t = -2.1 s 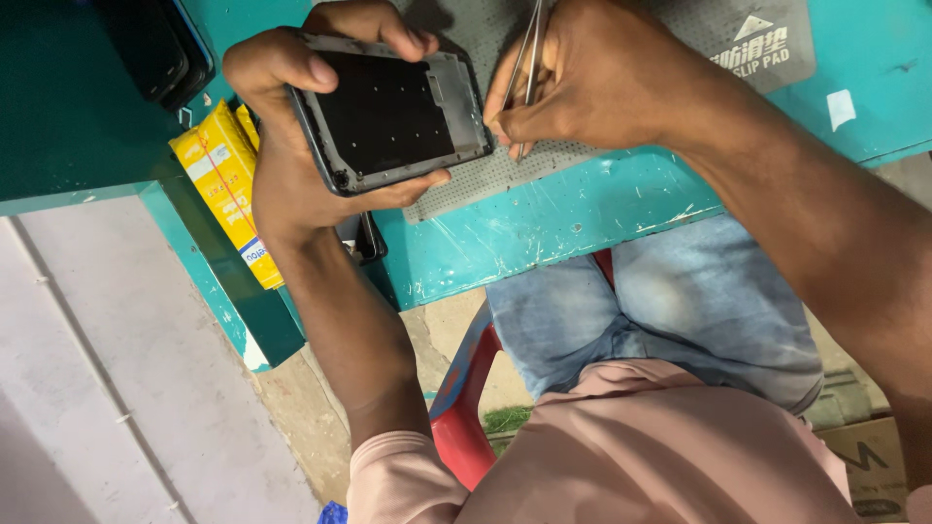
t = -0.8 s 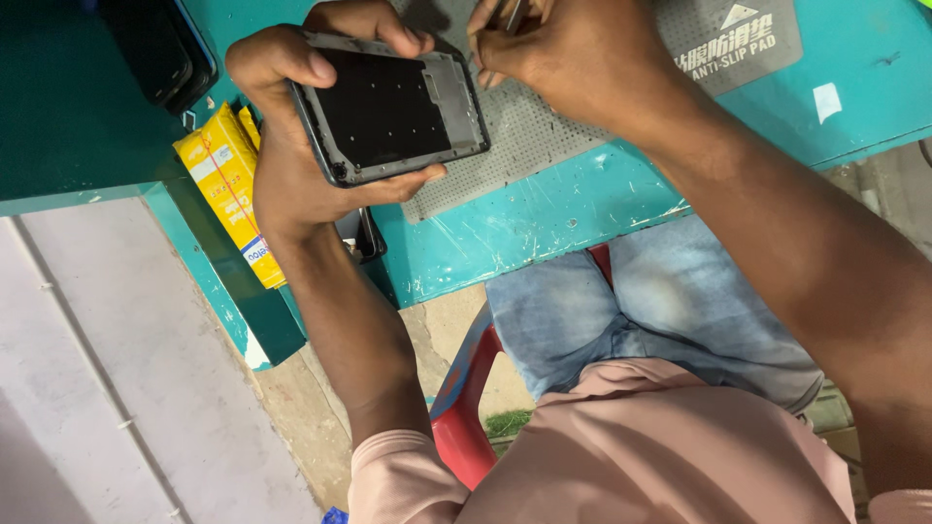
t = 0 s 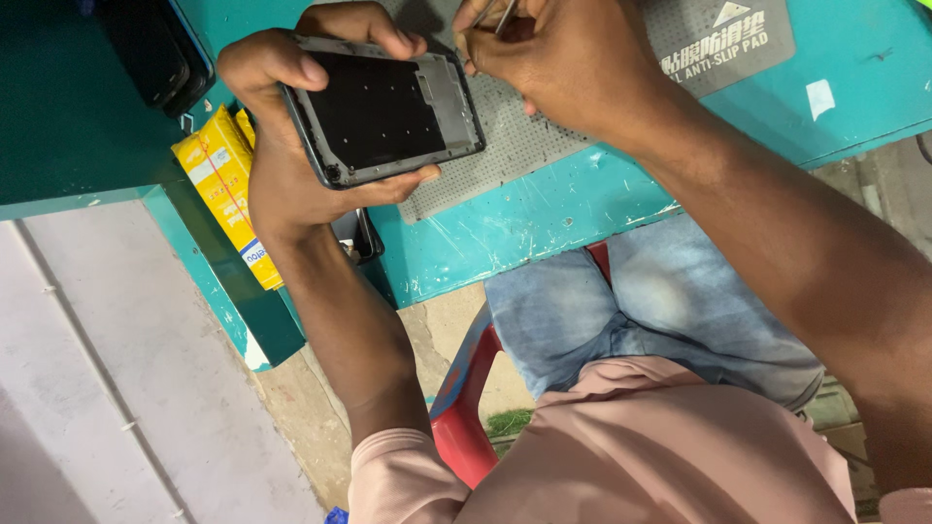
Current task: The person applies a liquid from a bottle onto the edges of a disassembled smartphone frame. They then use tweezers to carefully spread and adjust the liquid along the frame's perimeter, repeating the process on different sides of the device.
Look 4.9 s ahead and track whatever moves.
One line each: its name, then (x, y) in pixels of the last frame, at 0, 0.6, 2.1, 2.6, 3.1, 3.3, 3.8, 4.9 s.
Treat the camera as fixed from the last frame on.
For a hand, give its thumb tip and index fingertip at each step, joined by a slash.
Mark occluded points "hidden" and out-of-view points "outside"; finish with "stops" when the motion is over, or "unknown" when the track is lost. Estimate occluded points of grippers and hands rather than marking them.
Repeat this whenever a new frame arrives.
smartphone frame: (382, 112) (384, 112) (383, 112) (384, 112) (378, 104) (369, 102) (348, 108) (410, 68)
metal tweezers: (502, 20) (504, 20) (503, 22) (504, 27) (506, 16) (509, 18) outside (495, 216)
left hand: (452, 173)/(328, 83) (449, 174)/(328, 83) (453, 173)/(329, 82) (455, 174)/(329, 82) (453, 167)/(322, 71) (446, 167)/(313, 53) (416, 175)/outside (427, 195)/outside
right hand: (464, 34)/(456, 39) (471, 41)/(462, 39) (470, 33)/(468, 31) (473, 41)/(467, 30) (483, 41)/(482, 29) (468, 31)/(469, 5) (465, 33)/(457, 27) (449, 209)/(444, 146)

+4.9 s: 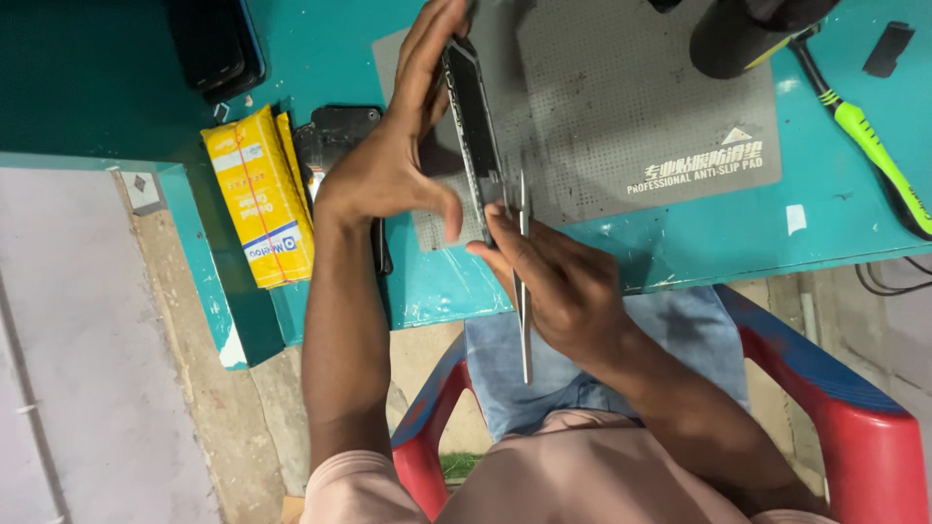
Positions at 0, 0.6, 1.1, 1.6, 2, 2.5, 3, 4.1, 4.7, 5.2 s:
smartphone frame: (475, 138) (480, 138) (477, 146) (474, 148) (464, 148) (462, 156) (460, 167) (463, 164) stops
metal tweezers: (523, 277) (530, 264) (589, 266) (637, 295) (614, 291) (608, 268) (605, 278) (598, 272) (580, 296) (591, 297)
left hand: (463, 246)/(447, 20) (505, 253)/(442, 46) (509, 270)/(447, 61) (500, 267)/(436, 66) (494, 261)/(421, 75) (503, 264)/(420, 83) (500, 265)/(425, 107) (498, 253)/(444, 125) (501, 263)/(431, 103) (493, 264)/(426, 107)
right hand: (477, 260)/(495, 211) (496, 261)/(494, 207) (539, 220)/(529, 173) (576, 244)/(574, 217) (560, 270)/(562, 227) (553, 265)/(570, 219) (557, 263)/(563, 228) (549, 257)/(555, 224) (549, 278)/(559, 247) (551, 273)/(557, 243)

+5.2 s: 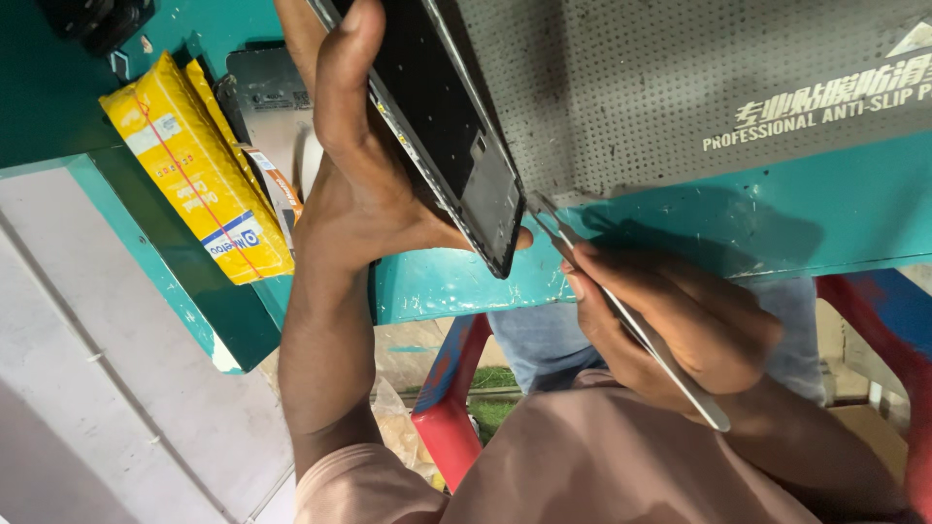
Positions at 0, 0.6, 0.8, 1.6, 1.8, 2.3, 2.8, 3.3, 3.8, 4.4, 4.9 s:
metal tweezers: (629, 316) (622, 299) (621, 299) (643, 298) (641, 288) (631, 298) (633, 304) (631, 289) (611, 250) (592, 214) (561, 134)
left hand: (495, 238)/(343, 37) (492, 228)/(359, 47) (498, 225)/(357, 50) (503, 237)/(349, 17) (510, 239)/outside (502, 240)/outside (500, 243)/(350, 3) (502, 233)/(355, 8) (508, 223)/(361, 11) (502, 235)/outside (505, 243)/outside
right hand: (572, 270)/(581, 238) (562, 262)/(575, 222) (571, 267)/(582, 233) (572, 258)/(586, 220) (579, 261)/(593, 222) (572, 269)/(587, 229) (570, 273)/(589, 235) (559, 243)/(572, 210) (543, 205)/(555, 175) (522, 163)/(529, 135) (501, 112)/(504, 83)

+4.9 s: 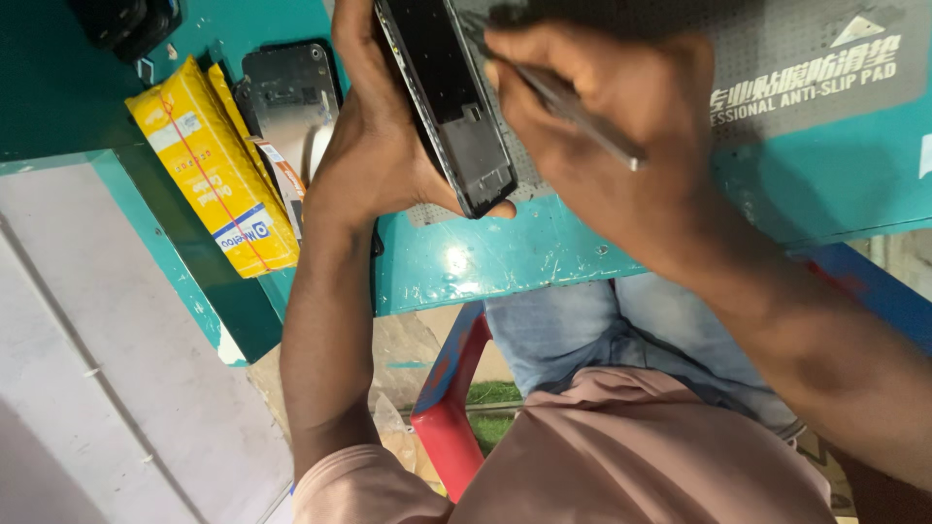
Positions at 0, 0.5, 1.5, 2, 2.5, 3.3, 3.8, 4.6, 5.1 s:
smartphone frame: (444, 90) (453, 89) (455, 87) (455, 78) (456, 66) (368, 127) (384, 161) (375, 177) (384, 206)
metal tweezers: (556, 96) (575, 94) (591, 63) (581, 50) outside (682, 62) stops
green and black brush: hidden hidden hidden hidden hidden outside outside (573, 265) (526, 281)
left hand: (509, 219)/outside (510, 217)/outside (522, 222)/outside (520, 215)/outside (527, 219)/outside (498, 278)/(221, 18) (501, 319)/(217, 55) (485, 332)/(230, 54) (462, 358)/(233, 95)
right hand: (506, 85)/(509, 62) (519, 89)/(520, 52) (525, 44)/(523, 32) (518, 24)/(521, 38) outside outside outside (622, 230)/(585, 217) (557, 239)/(533, 236)

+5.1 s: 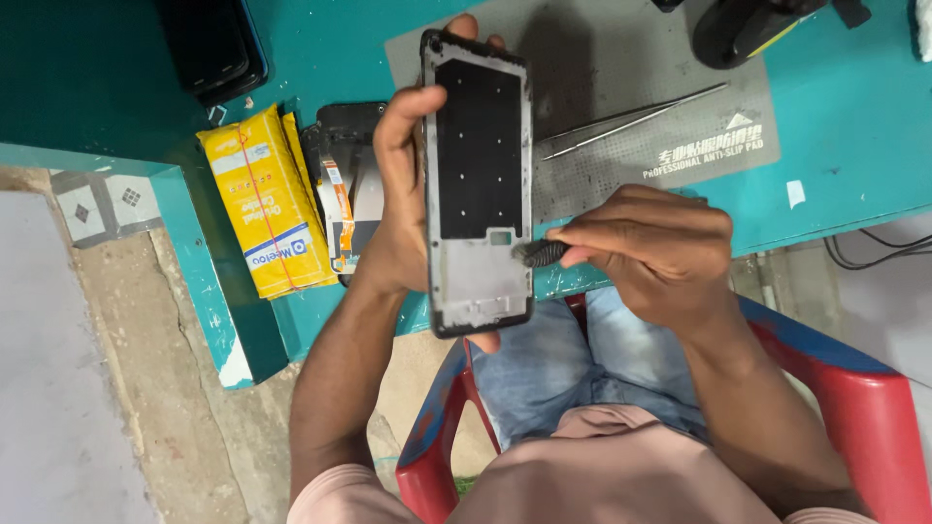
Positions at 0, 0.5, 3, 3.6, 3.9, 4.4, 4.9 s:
smartphone frame: (479, 185) (506, 201) (431, 166) (459, 195) (478, 194) (484, 198) (464, 205)
green and black brush: (561, 250) (579, 112) hidden (696, 169) (665, 180) (697, 95) (703, 61)
left hand: (495, 339)/(435, 90) (513, 344)/(476, 120) (423, 304)/(405, 62) (418, 344)/(459, 86) (454, 338)/(462, 101) (463, 340)/(478, 96) (425, 339)/(473, 100)
right hand: (573, 233)/(564, 222) (605, 111)/(599, 91) outside (636, 225)/(640, 193) (556, 314)/(550, 291) (573, 228)/(559, 227) (628, 134)/(598, 126)

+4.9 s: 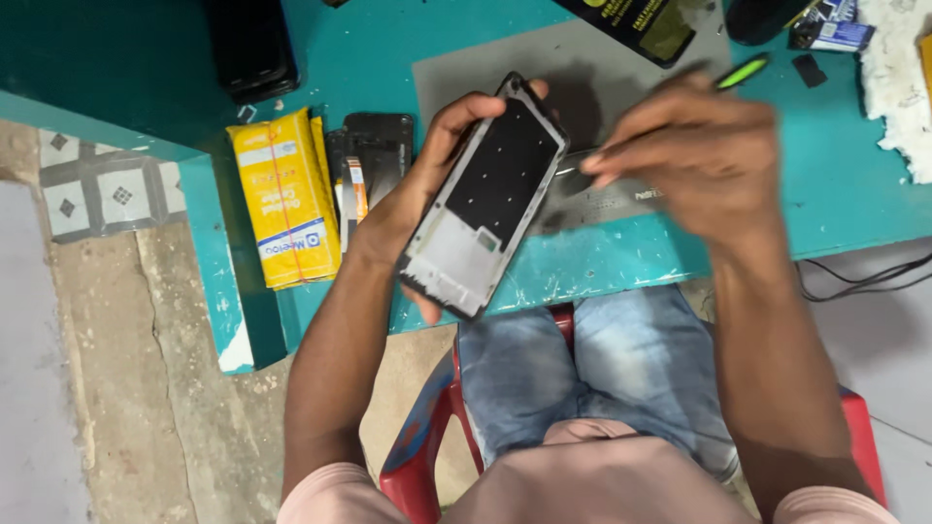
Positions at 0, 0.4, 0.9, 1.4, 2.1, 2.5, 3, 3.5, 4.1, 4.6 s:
smartphone frame: (484, 198) (488, 193) (491, 152) (499, 163) (523, 181) (521, 178) (521, 175) (520, 175) (516, 174) (508, 171)
green and black brush: (670, 124) (668, 104) (784, 146) (843, 178) stops
dark bottle with needle tip: (763, 17) (763, 17) (763, 17) outside outside outside outside outside outside outside
left hand: (435, 322)/(500, 111) (463, 284)/(517, 94) (484, 295)/(467, 78) (552, 283)/(460, 107) (543, 312)/(494, 114) (543, 309)/(496, 112) (545, 309)/(498, 112) (542, 308)/(499, 111) (541, 309)/(497, 109) (542, 303)/(486, 106)
right hand: (621, 153)/(600, 140) (628, 127)/(614, 115) (768, 95)/(756, 71) (747, 21)/outside outside outside outside outside outside (594, 3)/outside

